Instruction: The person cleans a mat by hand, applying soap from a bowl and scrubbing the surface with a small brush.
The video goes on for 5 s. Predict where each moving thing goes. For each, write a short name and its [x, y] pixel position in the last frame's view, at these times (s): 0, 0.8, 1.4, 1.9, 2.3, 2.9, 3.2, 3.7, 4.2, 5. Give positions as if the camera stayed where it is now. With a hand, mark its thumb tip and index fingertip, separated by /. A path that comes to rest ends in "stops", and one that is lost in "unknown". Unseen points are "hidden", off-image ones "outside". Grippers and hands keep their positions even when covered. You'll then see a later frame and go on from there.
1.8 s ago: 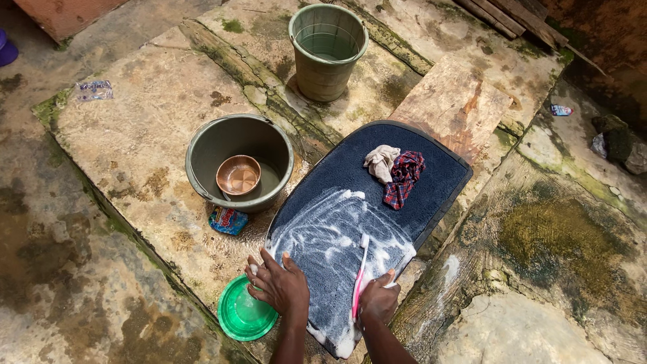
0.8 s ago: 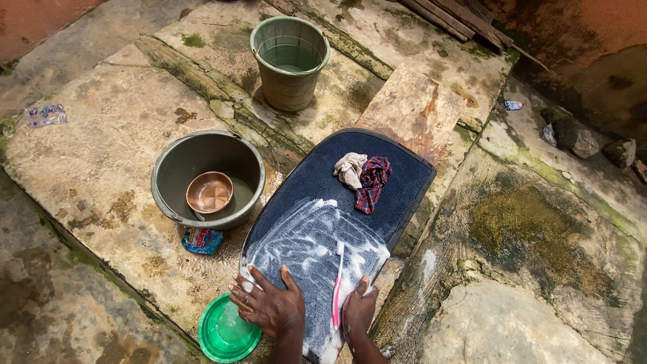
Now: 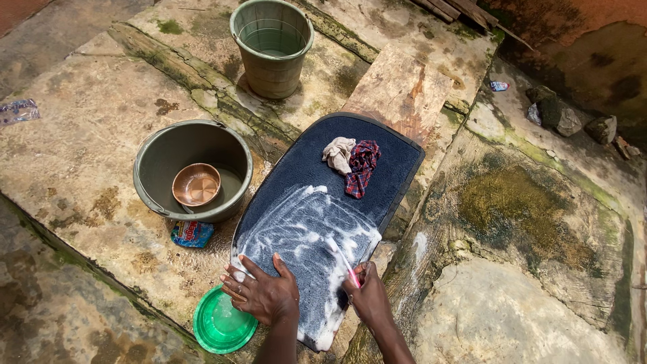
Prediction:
pink and white toothbrush: [350, 270] [371, 266] [359, 291] [359, 275] [384, 249] [357, 272] [385, 230] [384, 228] [379, 229] [345, 239]
right hand: [346, 284]/[365, 267] [377, 270]/[377, 269] [365, 296]/[366, 291] [369, 280]/[367, 274] [390, 258]/[390, 255] [365, 277]/[364, 274] [390, 236]/[390, 233] [385, 236]/[388, 231] [380, 234]/[383, 228] [350, 242]/[353, 241]

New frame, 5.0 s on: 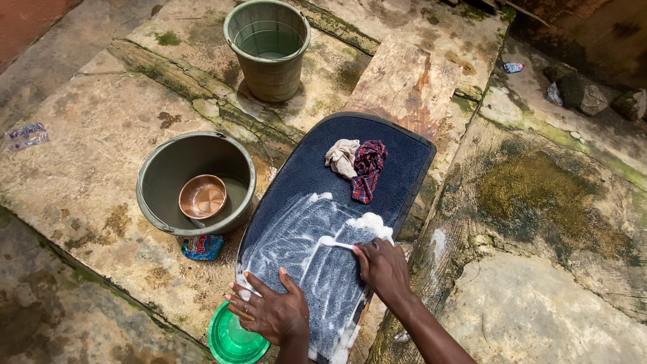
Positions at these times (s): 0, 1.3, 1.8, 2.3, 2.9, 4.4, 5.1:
pink and white toothbrush: [353, 248] [328, 239] [339, 230] [339, 217] [299, 257] [272, 248] [330, 201]
right hand: [358, 253]/[360, 251] [336, 243]/[339, 243] [344, 237]/[346, 234] [341, 225]/[342, 225] [309, 255]/[311, 253] [278, 246]/[283, 248] [333, 207]/[340, 208]

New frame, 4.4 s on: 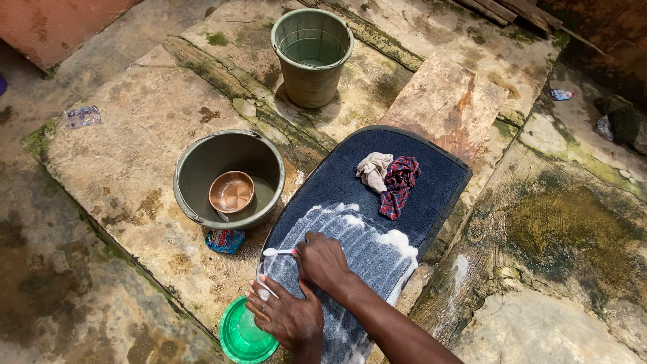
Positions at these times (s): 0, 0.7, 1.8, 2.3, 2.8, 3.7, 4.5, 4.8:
pink and white toothbrush: [293, 252] [355, 213] [423, 281] [402, 263] [380, 244] [393, 267] [382, 246] [381, 235]
right hand: [299, 251]/[303, 253] [357, 219]/[364, 220] [433, 300]/[435, 289] [407, 274]/[408, 264] [383, 250]/[383, 242] [393, 278]/[395, 270] [383, 263]/[382, 253] [383, 253]/[381, 241]

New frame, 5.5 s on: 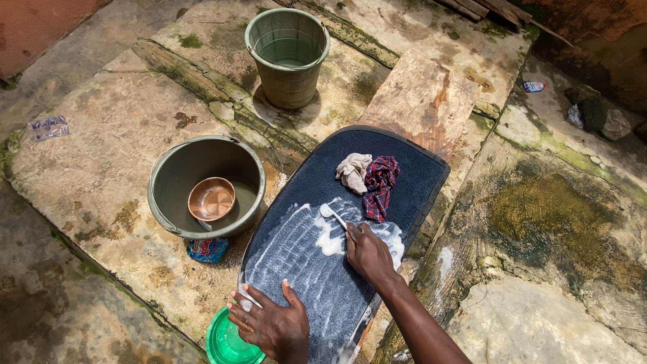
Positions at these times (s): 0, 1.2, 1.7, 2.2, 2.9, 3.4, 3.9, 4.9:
pink and white toothbrush: [345, 225] [335, 280] [338, 277] [333, 273] [321, 299] stops
copper-coloured bowl: [211, 199] [211, 199] [211, 199] [211, 199] [211, 199] [211, 199] [205, 197] [231, 213]
left hand: [284, 285]/[245, 287] [284, 282]/[244, 285] [283, 284]/[242, 286] [284, 284]/[244, 286] [286, 284]/[246, 285] [278, 291]/[235, 291] [196, 194]/[199, 194] [218, 209]/[212, 216]
right hand: [353, 239]/[351, 230] [353, 291]/[348, 276] [354, 292]/[351, 277] [347, 293]/[344, 274] [312, 257]/[343, 234] [306, 252]/[341, 232] stops

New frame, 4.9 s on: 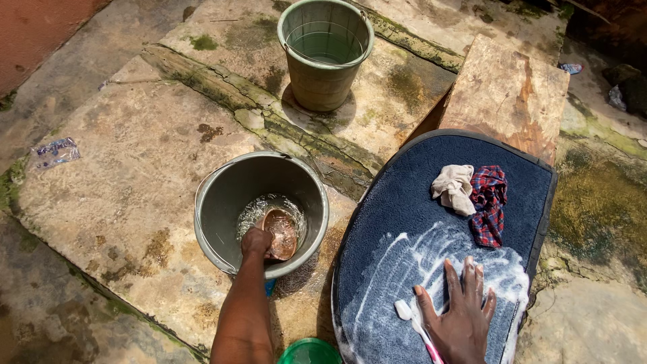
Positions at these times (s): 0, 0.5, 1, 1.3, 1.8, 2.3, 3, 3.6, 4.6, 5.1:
pink and white toothbrush: [426, 339] [426, 339] [426, 339] [426, 339] [434, 287] [434, 323] [414, 340] [427, 341] [409, 308] [434, 315]
copper-coloured bowl: [279, 235] [269, 201] [365, 245] [360, 268] [277, 237] [287, 230] stops
left hand: [269, 234]/[262, 242] [249, 234]/[245, 239] [375, 305]/[367, 311] [401, 363]/outside [285, 300]/[286, 293] outside/[448, 350] outside/[421, 341] outside/[438, 345] [417, 349]/[415, 316] [436, 354]/[441, 318]
right hand: [418, 291]/[451, 263] [416, 300]/[445, 271] [411, 306]/[410, 294] [432, 305]/[446, 271] [446, 309]/[446, 293] [457, 310]/[461, 289] [475, 339]/[479, 338] [481, 340]/[486, 341] [474, 341]/[480, 339] [459, 339]/[453, 351]

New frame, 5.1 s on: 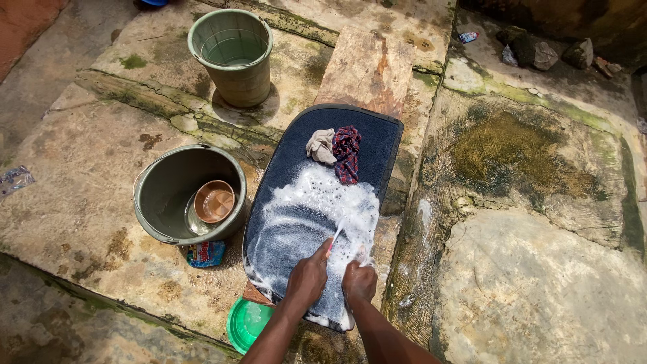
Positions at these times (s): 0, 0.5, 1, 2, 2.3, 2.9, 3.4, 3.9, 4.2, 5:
pink and white toothbrush: [332, 244] [337, 236] [328, 228] [331, 212] [312, 199] [296, 245] [320, 273] [311, 285] [303, 288] [311, 277]
left hand: [322, 265]/[325, 240] [326, 249]/[332, 231] [317, 234]/[320, 222] [316, 220]/[326, 211] [299, 210]/[305, 196] [287, 270]/[293, 246] [314, 302]/[313, 275] [300, 316]/[298, 287] [298, 317]/[293, 288] [315, 302]/[308, 280]
right hand: [356, 260]/[358, 271] [354, 260]/[373, 261] [355, 262]/[370, 261] [353, 258]/[365, 270] [355, 262]/[360, 273] [355, 263]/[362, 270] [354, 259]/[358, 274] [349, 266]/[358, 277] [346, 274]/[351, 290] [347, 275]/[353, 290]

